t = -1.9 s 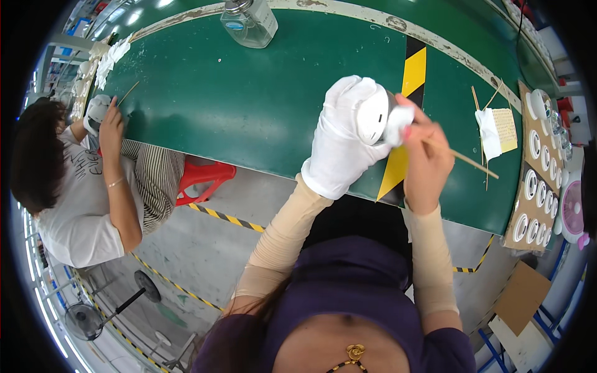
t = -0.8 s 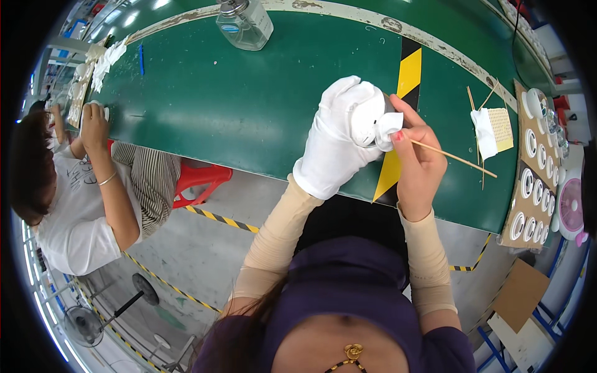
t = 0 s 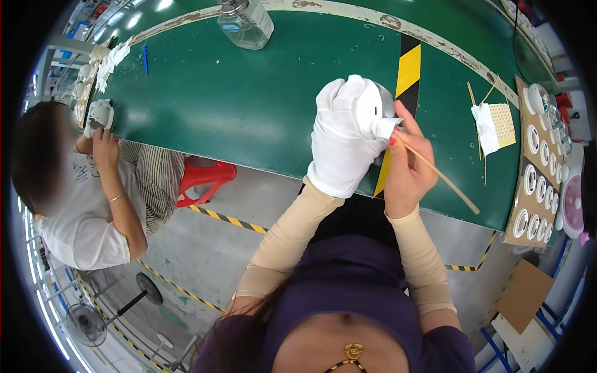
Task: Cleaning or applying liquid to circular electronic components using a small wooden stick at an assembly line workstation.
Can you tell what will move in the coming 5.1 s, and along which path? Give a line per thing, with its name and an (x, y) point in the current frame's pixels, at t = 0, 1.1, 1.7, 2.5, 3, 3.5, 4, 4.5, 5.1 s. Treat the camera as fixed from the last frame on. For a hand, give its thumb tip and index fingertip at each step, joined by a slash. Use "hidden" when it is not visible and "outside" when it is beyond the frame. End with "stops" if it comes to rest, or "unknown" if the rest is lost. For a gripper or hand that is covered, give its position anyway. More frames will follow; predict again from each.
white dome-shaped device with black visor: (375, 107) hidden (375, 114) (376, 110) (377, 110) (377, 107) (379, 103) (368, 110) (362, 102)
small white wiping cloth: (384, 129) (388, 136) (397, 132) (399, 116) (401, 114) (393, 128) (390, 126) (403, 102) (372, 129)
thin wooden stick: (438, 173) (425, 189) (427, 187) (435, 171) (445, 167) (443, 174) (437, 174) (449, 142) (439, 128)
right hand: (386, 137)/(391, 135) (386, 138)/(390, 140) (392, 138)/(391, 143) (390, 129)/(397, 133) (400, 123)/(399, 128) (390, 135)/(394, 138) (389, 132)/(389, 136) (415, 108)/(407, 105) (388, 132)/(387, 125)

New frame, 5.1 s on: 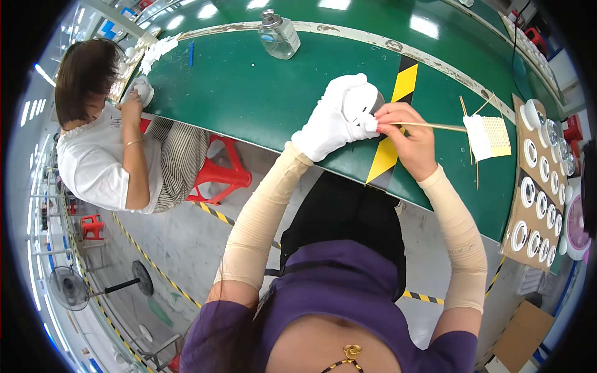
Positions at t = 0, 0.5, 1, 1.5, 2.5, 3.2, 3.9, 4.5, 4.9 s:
small white wiping cloth: (368, 124) (366, 112) (375, 101) (366, 112) (377, 100) (370, 113) (381, 99) (379, 103) (380, 104)
thin wooden stick: (426, 125) (418, 91) (415, 77) (419, 93) (424, 86) (422, 97) (427, 87) (431, 99) (423, 85)
right hand: (383, 128)/(381, 121) (377, 110)/(378, 112) (386, 89)/(380, 94) (376, 108)/(377, 110) (386, 97)/(386, 101) (377, 111)/(379, 110) (390, 90)/(387, 94) (386, 102)/(388, 109) (387, 94)/(382, 98)

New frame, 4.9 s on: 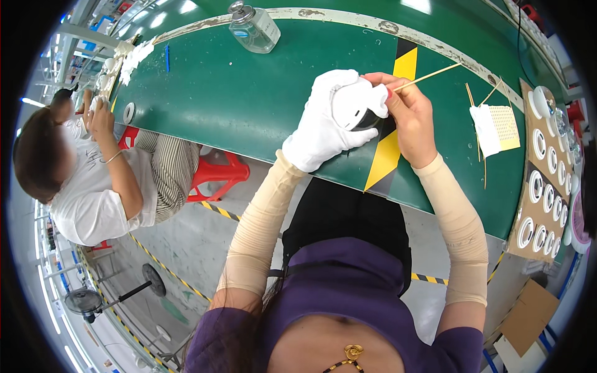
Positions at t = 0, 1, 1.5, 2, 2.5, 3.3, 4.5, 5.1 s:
small white wiping cloth: (376, 100) (366, 119) (363, 132) (365, 120) (381, 96) (379, 101) (377, 118) (379, 117)
thin wooden stick: (426, 76) (432, 106) (424, 116) (427, 94) (437, 112) (423, 156) (438, 140) (434, 137)
right hand: (384, 88)/(379, 92) (375, 112)/(376, 112) (371, 120)/(373, 124) (374, 108)/(373, 108) (385, 94)/(385, 102) (379, 114)/(382, 111) (385, 119)/(387, 115) (382, 119)/(385, 114)

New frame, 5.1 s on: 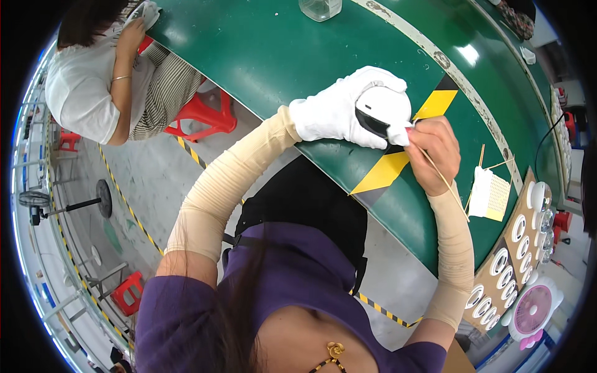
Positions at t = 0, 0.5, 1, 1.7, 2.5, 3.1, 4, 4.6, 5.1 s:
white dome-shaped device with black visor: (382, 110) (381, 108) (384, 109) (382, 108) (389, 104) (394, 109) (396, 106) (395, 110) (391, 108)
small white wiping cloth: (399, 133) (377, 127) (380, 134) (410, 129) (384, 127) (382, 137) (367, 104) (412, 133) (397, 131)
thin wooden stick: (440, 176) (428, 172) (425, 182) (446, 180) (402, 191) (387, 207) (382, 186) (410, 196) (416, 196)
left hand: (382, 147)/(400, 89) (383, 147)/(399, 87) (386, 143)/(399, 83) (385, 148)/(374, 63) (397, 136)/(397, 80) (396, 133)/(400, 83) (389, 126)/(401, 93) (401, 140)/(391, 75) (386, 134)/(387, 73)
right hand: (400, 136)/(408, 134) (390, 132)/(395, 131) (391, 138)/(395, 138) (417, 146)/(420, 137) (392, 150)/(385, 133) (386, 153)/(377, 139) (380, 131)/(371, 110) (413, 154)/(412, 144) (396, 147)/(402, 141)

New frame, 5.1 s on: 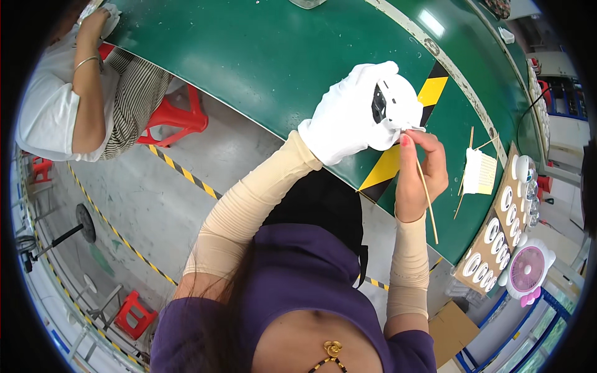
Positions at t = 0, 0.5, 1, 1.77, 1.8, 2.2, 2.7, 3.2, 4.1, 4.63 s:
thin wooden stick: (424, 186) (426, 193) (415, 182) (382, 179) (383, 180) (391, 183) (401, 191) (370, 177) (373, 176) (376, 178)
left hand: (389, 127)/(389, 66) (399, 132)/(388, 70) (382, 129)/(377, 67) (383, 121)/(396, 73) (383, 122)/(396, 73) (385, 125)/(397, 73) (391, 125)/(395, 73) (378, 114)/(390, 73) (382, 121)/(390, 73) (384, 122)/(393, 76)
right hand: (400, 140)/(407, 134) (399, 131)/(405, 137) (399, 141)/(397, 144) (380, 134)/(386, 144) (380, 135)/(386, 144) (389, 137)/(389, 147) (403, 144)/(394, 148) (375, 132)/(381, 142) (377, 133)/(381, 144) (385, 136)/(384, 147)

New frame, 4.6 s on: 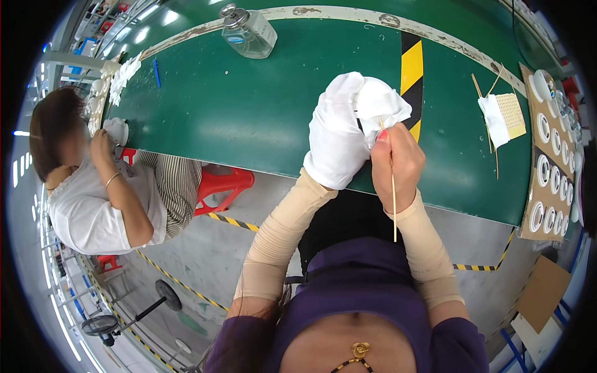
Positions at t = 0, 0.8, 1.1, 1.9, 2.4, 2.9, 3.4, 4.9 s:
white dome-shaped device with black visor: (373, 97) (376, 104) (371, 106) (365, 110) stops
small white wiping cloth: (383, 110) (397, 110) (404, 109) (392, 139) (208, 15) (233, 14) (224, 16) (356, 88)
thin wooden stick: (392, 180) (424, 180) (436, 180) (451, 174) (448, 183) (453, 182) (452, 187) (439, 191)
left hand: (380, 121)/(357, 79) (384, 120)/(359, 75) (390, 131)/(352, 72) (386, 160)/(382, 151) (195, 12)/(193, 13) (233, 14)/(233, 10) (232, 10)/outside (350, 98)/(352, 90)
right hand: (383, 137)/(387, 147) (397, 127)/(399, 137) (413, 124)/(403, 136) (437, 128)/(421, 108) (422, 136)/(409, 124) (426, 139)/(411, 128) (424, 145)/(408, 135) (421, 144)/(410, 132)

